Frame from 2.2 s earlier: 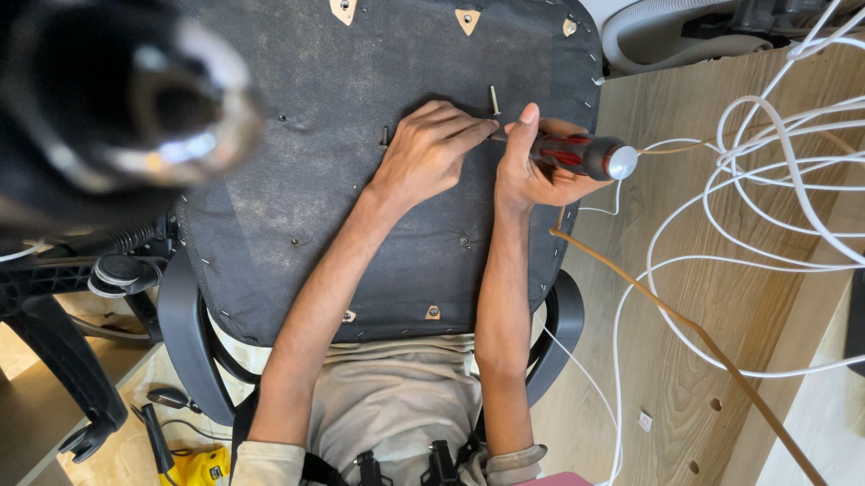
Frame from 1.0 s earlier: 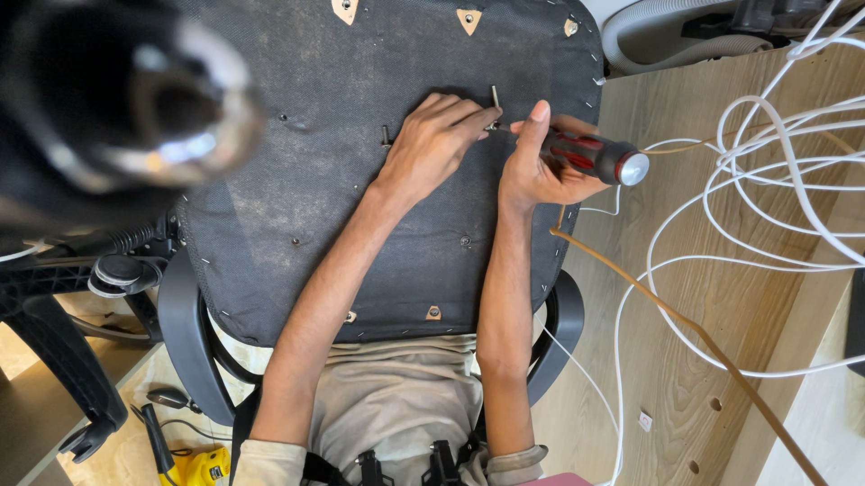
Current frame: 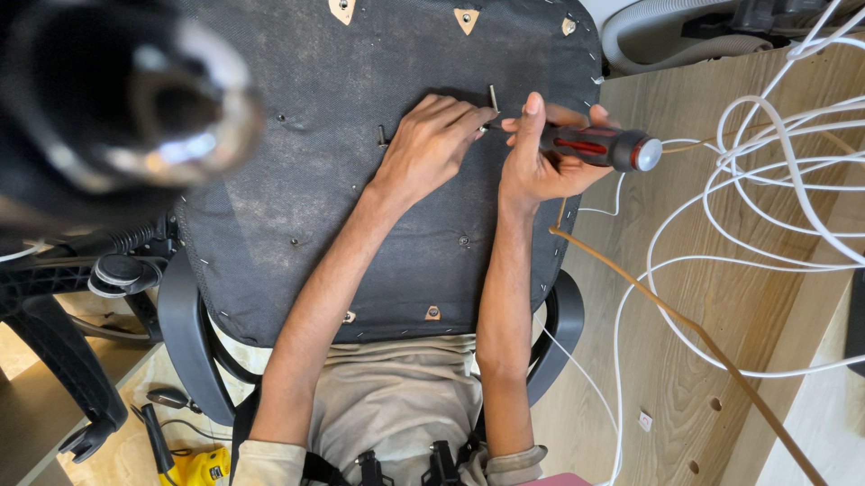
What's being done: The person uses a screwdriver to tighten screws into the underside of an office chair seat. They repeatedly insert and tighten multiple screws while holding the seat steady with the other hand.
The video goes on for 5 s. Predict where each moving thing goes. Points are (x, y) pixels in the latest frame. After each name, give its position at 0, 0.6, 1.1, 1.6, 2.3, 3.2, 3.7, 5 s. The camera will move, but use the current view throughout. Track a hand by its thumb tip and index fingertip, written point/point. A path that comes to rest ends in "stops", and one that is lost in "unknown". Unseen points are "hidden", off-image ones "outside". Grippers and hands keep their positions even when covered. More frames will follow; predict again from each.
red and black screwdriver: (573, 142) (558, 152) (537, 136) (540, 144) (526, 160) (521, 134) (553, 127) (513, 152)
left hand: (477, 133)/(488, 114) (489, 148)/(489, 121) (489, 140)/(489, 128) (493, 147)/(487, 130) (471, 138)/(492, 125) (474, 132)/(489, 125) (496, 141)/(492, 123) (472, 134)/(488, 131)
right hand: (535, 101)/(599, 109) (522, 108)/(569, 120) (524, 166)/(560, 96) (519, 170)/(569, 123) (509, 198)/(536, 137) (529, 164)/(528, 107) (526, 140)/(547, 89) (554, 102)/(565, 95)

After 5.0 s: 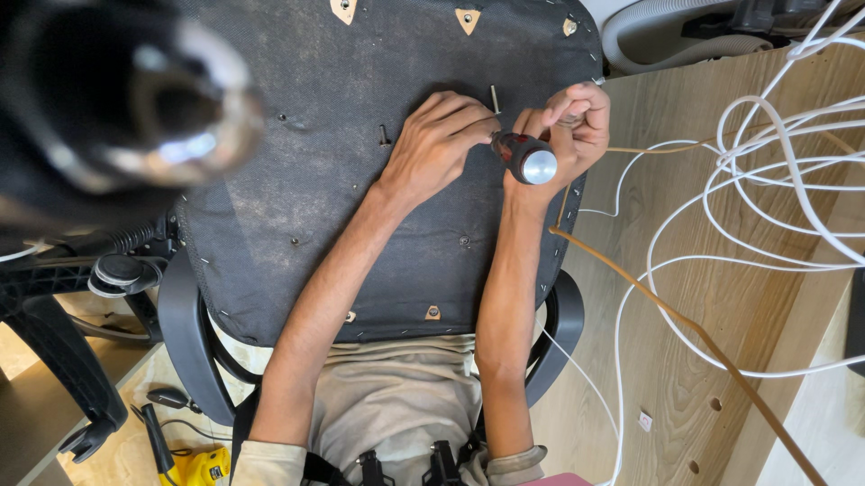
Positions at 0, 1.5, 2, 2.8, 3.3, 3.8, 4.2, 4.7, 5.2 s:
red and black screwdriver: (516, 153) (535, 136) (532, 127) (546, 150) (514, 146) (512, 133) (516, 125) (522, 115) (528, 116)
left hand: (475, 134)/(492, 131) (500, 151)/(495, 119) (483, 133)/(496, 123) (502, 142)/(502, 130) (471, 135)/(492, 129) (468, 138)/(488, 133) (493, 137)/(491, 125) (489, 130)/(497, 124) (493, 130)/(505, 112)
right hand: (558, 103)/(569, 95) (521, 164)/(555, 118) (550, 129)/(564, 72) (584, 104)/(570, 64) (560, 137)/(524, 94) (509, 155)/(500, 119) (505, 143)/(504, 107) (510, 137)/(504, 94) (515, 146)/(521, 92)

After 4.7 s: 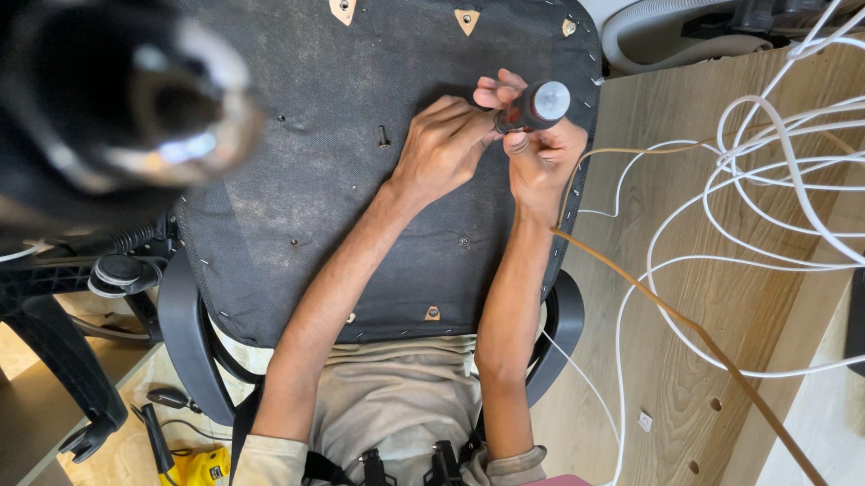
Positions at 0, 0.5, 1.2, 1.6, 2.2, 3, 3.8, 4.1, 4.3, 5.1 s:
red and black screwdriver: (520, 115) (526, 116) (538, 136) (557, 172) (548, 152) (532, 143) (571, 147) (547, 150) (532, 146) (535, 158)
left hand: (488, 130)/(495, 123) (491, 129)/(503, 112) (481, 140)/(496, 131) (483, 142)/(496, 137) (488, 137)/(499, 123) (489, 144)/(498, 123) (500, 143)/(496, 131) (486, 136)/(487, 136) (484, 137)/(491, 138) (475, 138)/(499, 132)
right hand: (508, 136)/(502, 94) (513, 145)/(519, 91) (500, 149)/(517, 108) (533, 137)/(540, 163) (512, 157)/(554, 120) (543, 141)/(535, 107) (549, 154)/(545, 127) (504, 156)/(511, 124) (530, 185)/(519, 119) (530, 191)/(523, 127)

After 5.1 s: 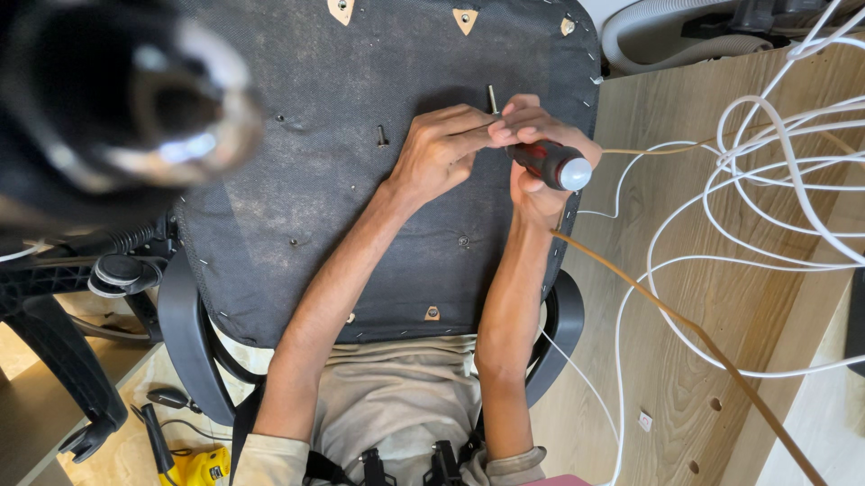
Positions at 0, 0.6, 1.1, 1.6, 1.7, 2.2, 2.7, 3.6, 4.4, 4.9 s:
red and black screwdriver: (535, 158) (537, 154) (534, 144) (528, 138) (528, 128) (529, 142) (535, 132) (543, 147) (518, 134) (532, 132)
left hand: (475, 138)/(499, 132) (477, 134)/(497, 129) (482, 133)/(502, 126) (497, 139)/(490, 124) (500, 140)/(491, 121) (491, 136)/(498, 131) (493, 132)/(495, 124) (501, 141)/(499, 133) (484, 131)/(495, 127) (495, 139)/(498, 125)
right hand: (530, 191)/(523, 127) (514, 176)/(515, 140) (524, 164)/(532, 120) (533, 164)/(524, 118) (523, 182)/(523, 109) (519, 167)/(523, 113) (504, 165)/(518, 112) (529, 152)/(524, 117) (517, 157)/(508, 113) (517, 164)/(498, 116)

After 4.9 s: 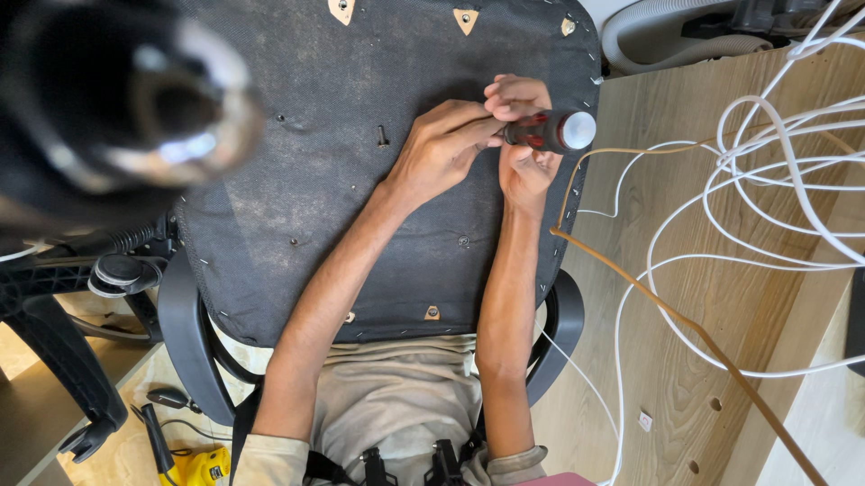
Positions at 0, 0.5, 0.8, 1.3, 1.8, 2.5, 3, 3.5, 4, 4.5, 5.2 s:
red and black screwdriver: (532, 131) (535, 137) (549, 139) (549, 135) (612, 128) (601, 95) (595, 92) (582, 85) (575, 86) (584, 91) (576, 92)
silver screw: hidden hidden hidden (482, 131) (487, 130) (481, 89) stops
dark grey metal screw: (383, 135) (383, 135) (383, 135) (383, 135) (383, 135) (383, 135) (376, 135) (369, 135) (436, 138) (431, 129) (423, 116)
left hand: (495, 138)/(498, 124) (500, 143)/(498, 128) (491, 138)/(510, 127) (505, 151)/(495, 122) (491, 137)/(501, 114) (481, 113)/(486, 97) (458, 75)/(468, 66) (346, 144)/(381, 147) (429, 141)/(437, 135) (445, 113)/(452, 96) (398, 202)/(390, 189)
right hand: (517, 163)/(499, 115) (509, 160)/(501, 119) (530, 164)/(515, 113) (537, 164)/(516, 119) (620, 151)/(587, 115) (612, 112)/(571, 93) (613, 109)/(565, 92) (605, 96)/(554, 92) (592, 96)/(545, 93) (604, 100)/(557, 99) (595, 101)/(548, 101)

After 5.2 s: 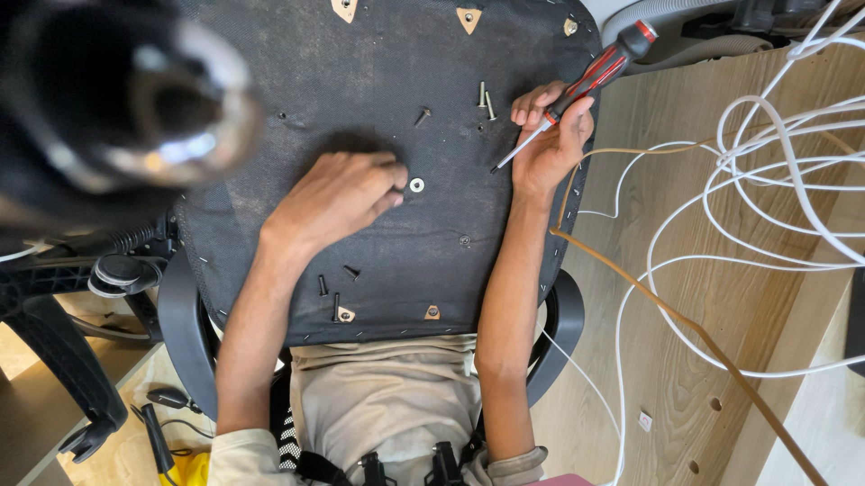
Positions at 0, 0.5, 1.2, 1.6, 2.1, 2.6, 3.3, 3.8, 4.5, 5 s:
red and black screwdriver: (574, 93) (568, 92) (568, 93) (571, 94) (570, 94) (563, 96) (553, 98) (573, 111) (616, 141) (614, 138)
short black screw: (351, 271) hidden hidden hidden (388, 142) (404, 147) (402, 148) (433, 145) (481, 130) (489, 143)
medium black screw: (322, 285) hidden hidden hidden (397, 173) (404, 163) (404, 163) hidden hidden hidden
left hand: (397, 202)/(389, 189) (322, 311)/(363, 273) (353, 262)/(381, 230) (387, 188)/(390, 171) (391, 194)/(397, 153) (400, 183)/(402, 137) (375, 152)/(395, 131) (437, 151)/(434, 138) (468, 135)/(484, 117) (461, 143)/(488, 122)
right hand: (593, 102)/(546, 103) (586, 101)/(538, 104) (584, 100)/(538, 104) (586, 99)/(539, 104) (585, 101)/(540, 104) (571, 103)/(530, 108) (567, 104)/(531, 94) (599, 118)/(560, 98) (641, 140)/(606, 120) (637, 134)/(600, 119)

